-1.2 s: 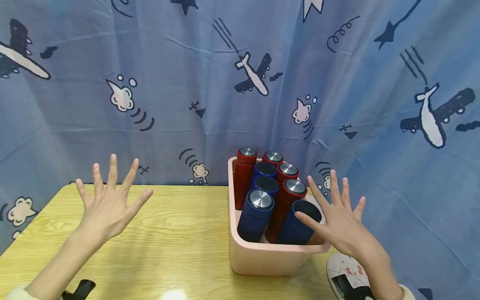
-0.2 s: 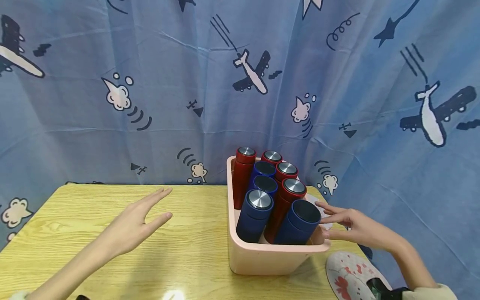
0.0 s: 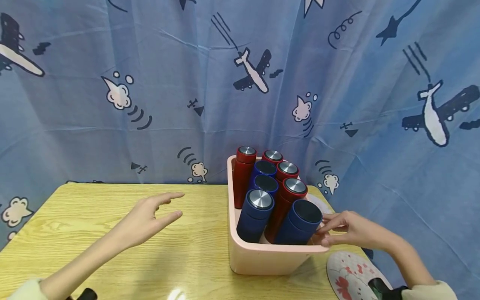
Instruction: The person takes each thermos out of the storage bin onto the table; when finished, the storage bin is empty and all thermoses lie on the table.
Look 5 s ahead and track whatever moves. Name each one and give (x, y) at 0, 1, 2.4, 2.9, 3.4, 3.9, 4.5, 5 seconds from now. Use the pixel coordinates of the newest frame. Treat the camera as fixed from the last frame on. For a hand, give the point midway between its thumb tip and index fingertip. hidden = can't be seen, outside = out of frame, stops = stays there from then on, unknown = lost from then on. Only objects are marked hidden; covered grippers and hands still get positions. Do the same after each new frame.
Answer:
left hand: (192, 202) (246, 209) (263, 202) (264, 201) (267, 206) (268, 207) (269, 204) (268, 197)
right hand: (327, 236) (331, 247) stops

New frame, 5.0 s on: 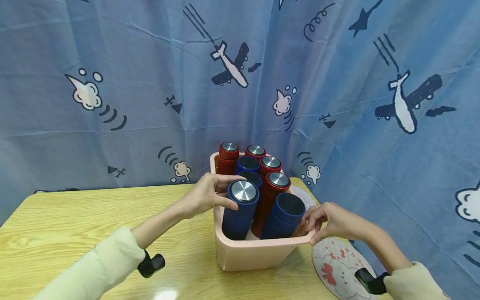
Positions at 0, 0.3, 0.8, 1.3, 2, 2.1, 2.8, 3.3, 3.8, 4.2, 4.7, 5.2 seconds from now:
matte navy thermos with silver top: (240, 211) (239, 207) (241, 199) (235, 185) (198, 174) (193, 178) (172, 203) (179, 194) (190, 187) (195, 181) (195, 177) (196, 172)
left hand: (251, 194) (250, 185) (249, 168) (240, 143) (206, 132) (201, 136) (180, 170) (185, 166) (196, 159) (200, 157) (198, 154) (198, 150)

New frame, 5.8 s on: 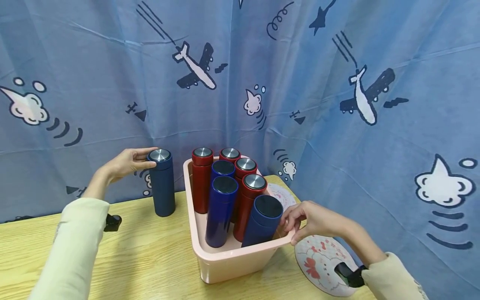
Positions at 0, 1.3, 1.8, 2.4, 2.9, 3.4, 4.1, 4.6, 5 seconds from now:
left hand: (166, 155) (183, 167) (203, 169) (205, 158) (210, 155) (214, 158) (214, 159) (211, 156) (209, 146)

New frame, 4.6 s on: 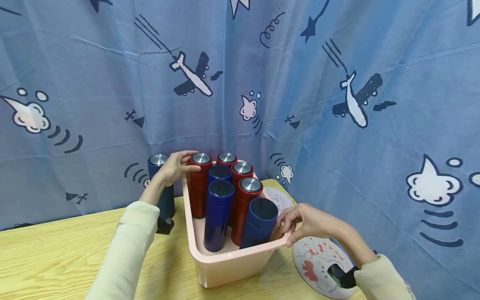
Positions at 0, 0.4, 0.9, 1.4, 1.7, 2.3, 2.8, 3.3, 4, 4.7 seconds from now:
red thermos with silver top: (199, 186) (198, 179) (198, 165) (196, 155) (193, 147) (181, 145) (164, 155) (150, 167) (135, 194) (137, 213)
left hand: (208, 160) (206, 150) (204, 136) (200, 124) (197, 115) (184, 109) (166, 116) (150, 131) (136, 162) (138, 184)

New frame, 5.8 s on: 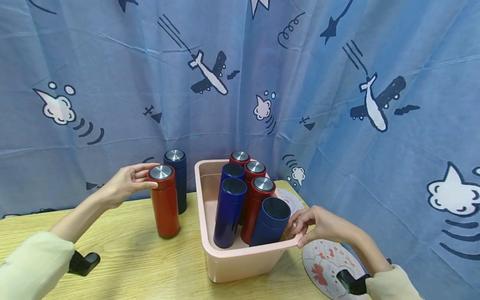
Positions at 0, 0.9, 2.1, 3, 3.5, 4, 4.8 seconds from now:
red thermos with silver top: (165, 203) (174, 202) (181, 201) (176, 197) stops
left hand: (168, 175) (178, 174) (182, 176) (163, 170) (165, 172) (189, 183) (226, 174)

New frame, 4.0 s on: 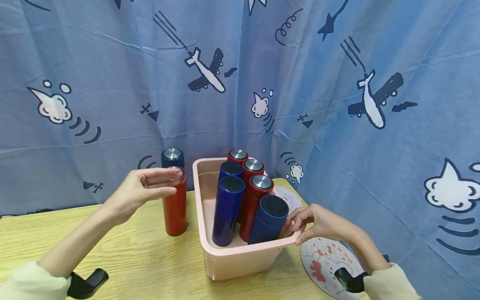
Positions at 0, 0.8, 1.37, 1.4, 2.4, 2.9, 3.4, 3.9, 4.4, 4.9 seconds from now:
left hand: (187, 181) (224, 173) (228, 181) (228, 181) (236, 188) (237, 189) (234, 187) (233, 187) (232, 186) (234, 180)

